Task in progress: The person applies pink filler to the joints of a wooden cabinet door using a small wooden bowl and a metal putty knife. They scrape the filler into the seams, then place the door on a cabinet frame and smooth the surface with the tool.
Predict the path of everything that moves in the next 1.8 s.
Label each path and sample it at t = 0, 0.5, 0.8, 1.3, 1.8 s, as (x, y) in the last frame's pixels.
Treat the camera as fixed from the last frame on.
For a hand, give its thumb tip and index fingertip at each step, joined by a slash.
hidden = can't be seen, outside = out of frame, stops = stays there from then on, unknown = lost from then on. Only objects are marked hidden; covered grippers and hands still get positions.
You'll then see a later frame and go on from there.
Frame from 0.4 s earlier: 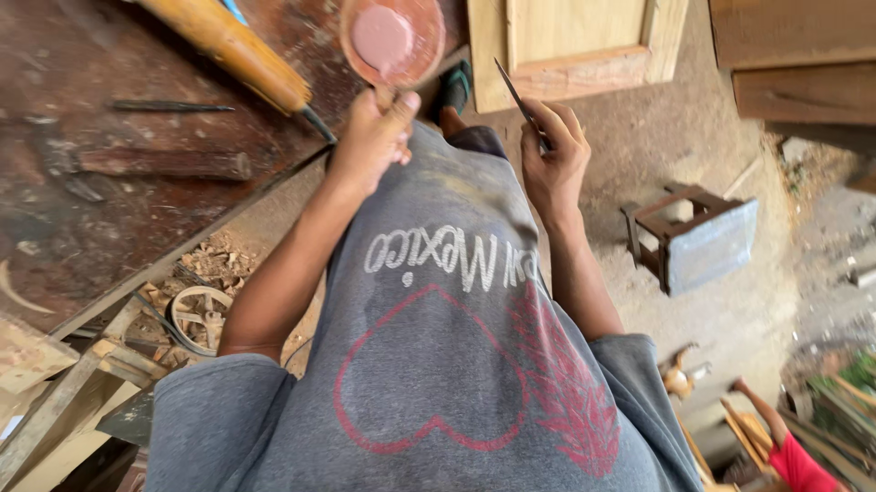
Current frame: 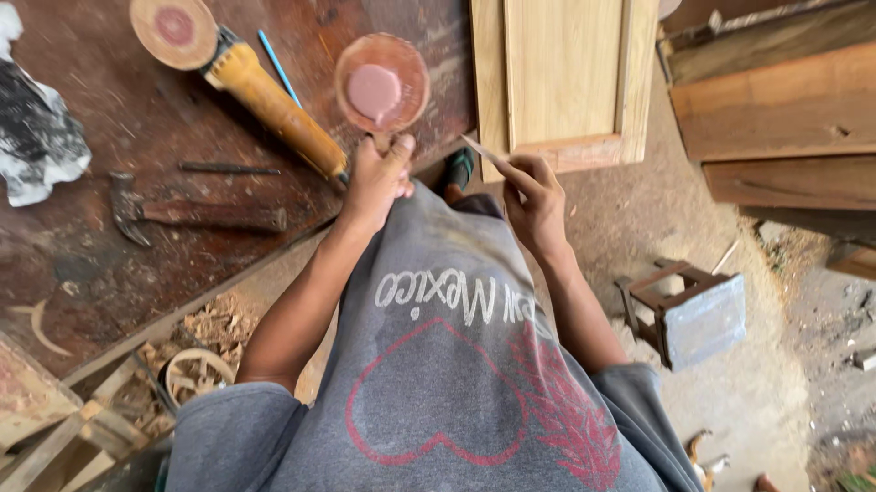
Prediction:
small wooden bowl with handle and pink filler: (382, 86) outside stops
metal putty knife: (493, 160) (519, 152) (448, 103) (389, 54) (389, 54)
light wooden cabinet door: (564, 79) (564, 79) (564, 79) (564, 79) outside
left hand: (407, 139)/(398, 158) (376, 24)/(372, 41) (375, 66)/(333, 46) (377, 153)/(359, 124) outside
right hand: (511, 179)/(498, 159) (516, 171)/(529, 146) (451, 124)/(458, 99) (438, 55)/(453, 20) (662, 49)/(647, 59)

